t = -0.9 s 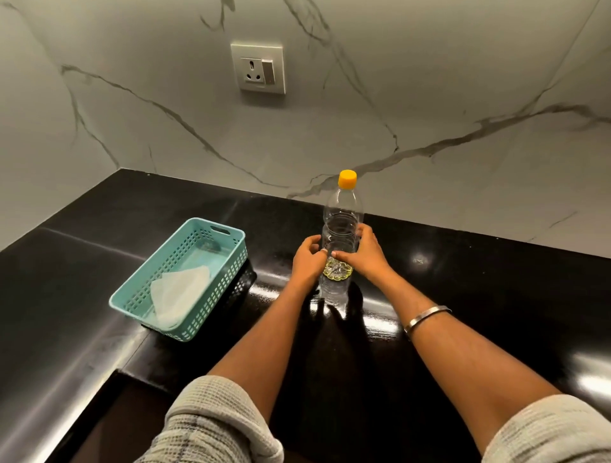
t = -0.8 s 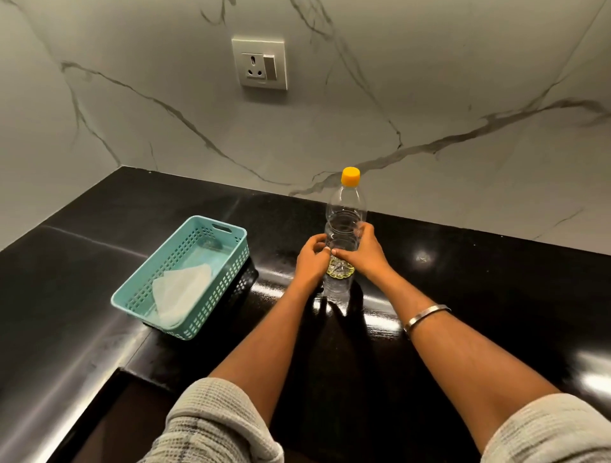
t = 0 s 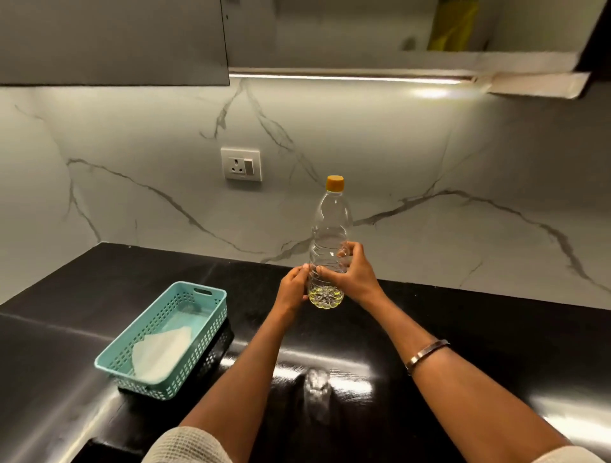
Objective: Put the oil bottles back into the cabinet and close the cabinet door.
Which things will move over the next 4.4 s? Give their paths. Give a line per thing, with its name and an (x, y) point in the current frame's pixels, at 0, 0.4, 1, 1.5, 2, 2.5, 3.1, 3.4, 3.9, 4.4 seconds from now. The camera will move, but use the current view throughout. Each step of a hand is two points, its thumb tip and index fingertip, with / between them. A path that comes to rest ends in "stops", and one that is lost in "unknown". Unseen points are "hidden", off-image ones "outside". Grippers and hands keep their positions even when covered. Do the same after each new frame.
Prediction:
large clear plastic oil bottle with yellow cap: (330, 243) (356, 175) outside outside outside outside outside stops
left hand: (309, 267)/(318, 271) (322, 209)/(333, 210) (350, 67)/(361, 84) outside outside (370, 21)/(353, 24) (363, 32)/(341, 12) (383, 16)/outside (425, 31)/outside (536, 6)/outside
right hand: (316, 270)/(340, 245) (332, 211)/(365, 179) (375, 36)/(406, 26) outside outside (366, 8)/(391, 1) (380, 18)/outside (396, 19)/outside (452, 16)/outside outside

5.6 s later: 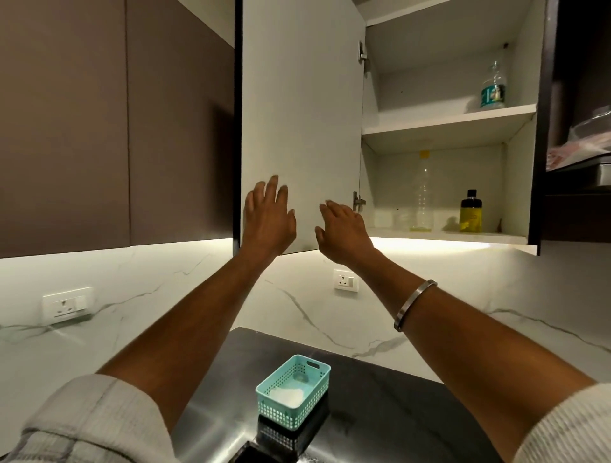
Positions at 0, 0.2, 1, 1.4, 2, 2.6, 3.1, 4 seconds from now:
brown cabinet door with paper notices: (301, 115) (301, 115) (327, 111) (375, 116) (447, 118) (445, 139) (433, 143) (432, 146)
left hand: (293, 208)/(283, 182) (276, 202)/(265, 170) (295, 190)/(283, 166) (361, 189)/(362, 182) (469, 223)/(467, 206) (459, 227)/(460, 209) (447, 227)/(451, 209) (446, 228)/(448, 210)
right hand: (316, 227)/(322, 202) (307, 224)/(313, 200) (309, 193)/(305, 164) (362, 189)/(358, 175) (499, 217)/(502, 173) (525, 227)/(520, 190) (515, 235)/(519, 195) (504, 236)/(515, 202)

